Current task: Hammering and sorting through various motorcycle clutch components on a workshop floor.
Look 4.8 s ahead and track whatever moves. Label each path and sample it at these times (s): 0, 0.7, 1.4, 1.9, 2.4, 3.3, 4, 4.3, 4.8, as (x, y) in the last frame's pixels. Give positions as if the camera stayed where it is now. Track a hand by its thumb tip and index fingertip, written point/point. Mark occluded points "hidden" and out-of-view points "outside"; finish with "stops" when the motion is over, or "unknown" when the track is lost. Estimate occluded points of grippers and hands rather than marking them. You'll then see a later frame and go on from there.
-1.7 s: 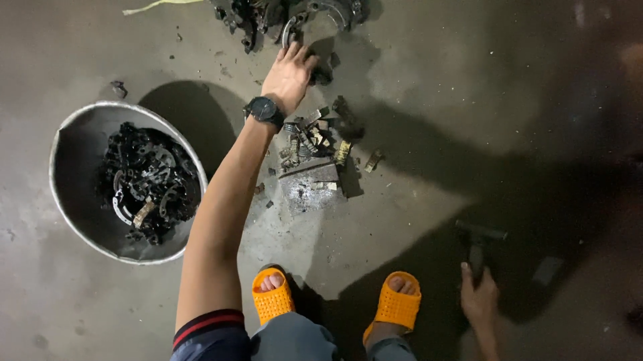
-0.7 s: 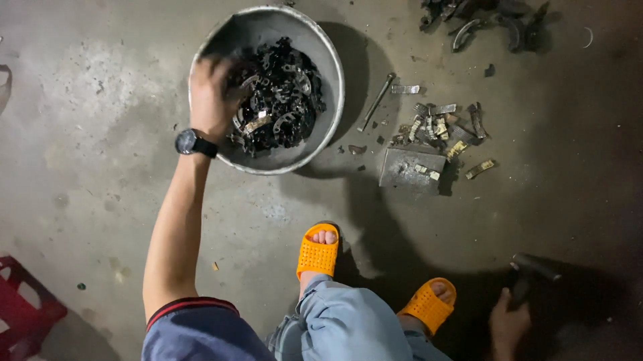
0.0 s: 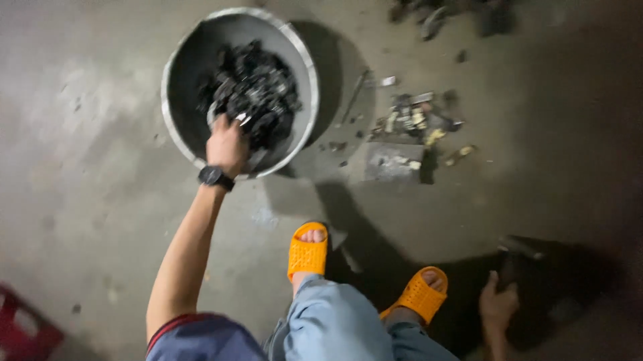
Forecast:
metal hammer: (512, 261) (509, 271) (494, 234) (468, 136) (448, 186) (503, 226) (445, 163) (420, 177) (419, 168)
curved clutch shoe: hidden (393, 14) (366, 126) (370, 194) (395, 165) (400, 167) (396, 166) stops
left hand: (246, 137)/(238, 128) (392, 23)/(384, 9) (367, 118)/(367, 127) (367, 190)/(368, 200) (387, 180)/(380, 166) (392, 175)/(379, 170) (386, 173)/(375, 168) stops
right hand: (496, 273)/(497, 280) (496, 277)/(491, 285) (468, 251)/(469, 257) (445, 165)/(444, 175) (435, 213)/(441, 224) (451, 208)/(446, 223) (431, 190)/(453, 193) (428, 204)/(444, 206) (412, 197)/(438, 190)

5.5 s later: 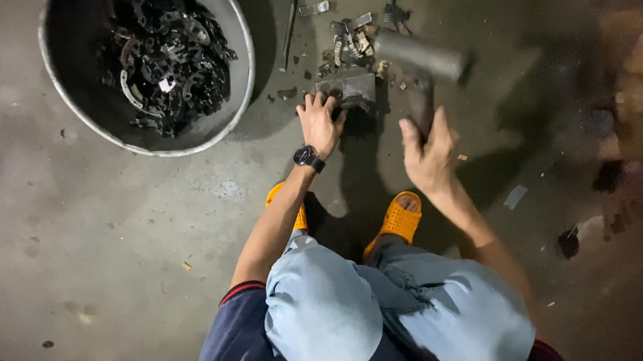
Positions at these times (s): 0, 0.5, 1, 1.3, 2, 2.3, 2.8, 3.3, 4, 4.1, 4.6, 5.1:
metal hammer: (421, 76) (417, 84) (409, 125) (425, 126) (383, 109) (399, 120) (455, 137) (457, 137) (458, 145) (458, 144) (442, 136) (427, 77)
curved clutch shoe: (351, 103) (352, 102) (349, 97) (351, 95) (350, 94) (350, 94) (276, 152) (112, 119) hidden hidden hidden hidden
curved clutch shoe: hidden hidden hidden hidden hidden hidden hidden hidden hidden outside outside (340, 26)
left hand: (345, 114)/(334, 111) (347, 113)/(334, 112) (354, 125)/(349, 111) (357, 118)/(348, 105) (352, 113)/(345, 102) (350, 112)/(342, 104) (260, 157)/(270, 161) (113, 141)/(136, 129) outside outside outside (356, 40)/(350, 12)
right hand: (404, 122)/(416, 128) (406, 123)/(418, 135) (403, 152)/(406, 164) (407, 145)/(413, 155) (377, 139)/(393, 134) (394, 145)/(407, 136) (445, 156)/(448, 160) (445, 158)/(448, 157) (447, 161)/(444, 165) (447, 161)/(444, 164) (426, 159)/(422, 160) (413, 108)/(412, 115)

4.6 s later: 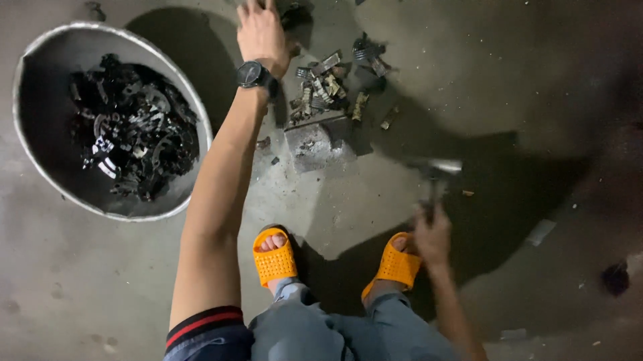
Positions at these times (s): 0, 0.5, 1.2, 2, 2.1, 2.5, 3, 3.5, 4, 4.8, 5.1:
metal hammer: (435, 180) (403, 126) (369, 154) (346, 150) (364, 140) (383, 163) (382, 120) (480, 162) (483, 186) (481, 195) (483, 185)
curved clutch shoe: (292, 18) (296, 84) (332, 150) (329, 154) (329, 145) (312, 154) (235, 197) (9, 171) hidden hidden hidden
dark curved clutch piece: hidden hidden hidden hidden hidden hidden hidden hidden hidden outside (236, 124)
left hand: (269, 30)/outside (316, 96)/(305, 68) (322, 162)/(312, 151) (326, 160)/(316, 159) (325, 159)/(314, 160) (307, 164)/(306, 175) (229, 209)/(236, 216) (15, 162)/(16, 164) (203, 36)/(200, 8) outside (238, 131)/(220, 121)
right hand: (416, 208)/(414, 207) (389, 162)/(391, 167) (371, 191)/(386, 196) (353, 187)/(376, 170) (362, 183)/(386, 173) (376, 203)/(386, 215) (369, 158)/(391, 155) (466, 189)/(468, 193) (467, 213)/(468, 220) (466, 210)/(467, 215) (468, 205)/(477, 210)

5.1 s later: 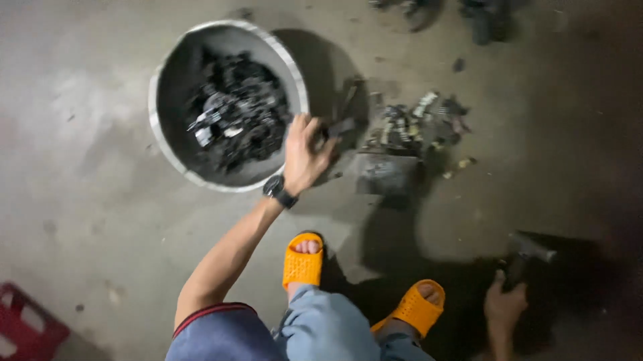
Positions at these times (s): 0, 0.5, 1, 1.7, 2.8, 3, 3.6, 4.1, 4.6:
dark curved clutch piece: (336, 130) (180, 188) hidden hidden hidden hidden hidden hidden hidden
dark curved clutch piece: hidden hidden hidden (427, 5) (170, 149) (155, 145) hidden hidden hidden
curved clutch shoe: hidden hidden hidden hidden hidden hidden hidden (402, 21) (406, 89)
left hand: (335, 137)/(324, 124) (190, 193)/(178, 187) (272, 147)/(267, 130) (410, 57)/(426, 28) (185, 151)/(178, 143) (164, 144)/(153, 142) (387, 61)/(361, 65) (412, 28)/(395, 18) (385, 91)/(403, 70)

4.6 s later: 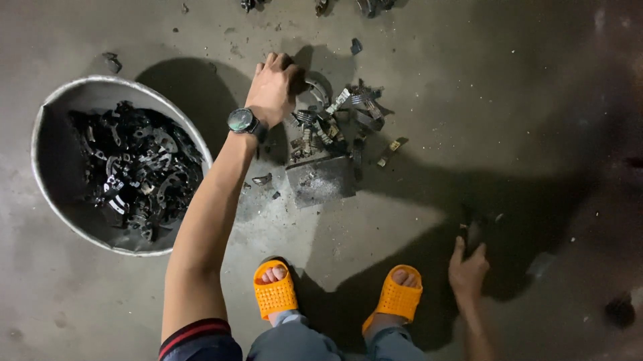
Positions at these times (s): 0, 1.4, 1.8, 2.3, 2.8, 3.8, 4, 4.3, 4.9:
metal hammer: (473, 227) (345, 202) (347, 206) (333, 203) (343, 194) (372, 222) (369, 212) (351, 202) (385, 208)
curved clutch shoe: (310, 86) (326, 183) (332, 185) (328, 186) (329, 187) (323, 180) (326, 178) (318, 183) (313, 191)
left hand: (289, 95)/(300, 67) (322, 198)/(310, 198) (325, 199)/(313, 197) (324, 201)/(312, 198) (320, 199)/(307, 195) (328, 213)/(324, 203) (331, 207)/(319, 203) (325, 207)/(316, 208) (319, 212)/(311, 219)
right hand: (461, 243)/(462, 246) (348, 228)/(366, 222) (345, 234)/(359, 219) (345, 232)/(363, 223) (347, 233)/(369, 214) (368, 251)/(374, 260) (367, 244)/(377, 250) (350, 231)/(370, 218) (382, 238)/(393, 244)

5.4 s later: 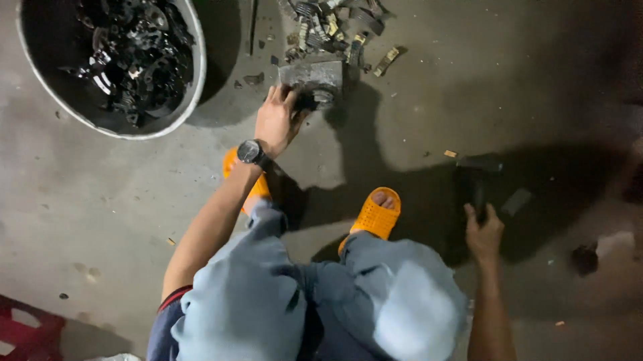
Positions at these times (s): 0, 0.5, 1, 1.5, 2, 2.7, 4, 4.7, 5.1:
metal hammer: (479, 178) (477, 141) (459, 120) (448, 112) (358, 10) (339, 13) outside (322, 26) outside
long steel bolt punch: (252, 24) (255, 1) (279, 4) (236, 36) (269, 50) (287, 58) (290, 62) (297, 63) (264, 49)
left hand: (307, 111)/(298, 97) (268, 41)/(274, 24) (266, 29)/(269, 29) (246, 49)/(247, 46) (276, 60)/(272, 61) (285, 80)/(285, 58) (287, 85)/(291, 60) (290, 79)/(296, 64) (273, 59)/(269, 60)
right hand: (468, 203)/(472, 211) (470, 169)/(482, 158) (443, 132)/(453, 141) (440, 118)/(453, 130) (357, 29)/(366, 36) (339, 36)/(346, 38) (295, 8)/outside (312, 43)/(326, 22) (321, 2)/outside

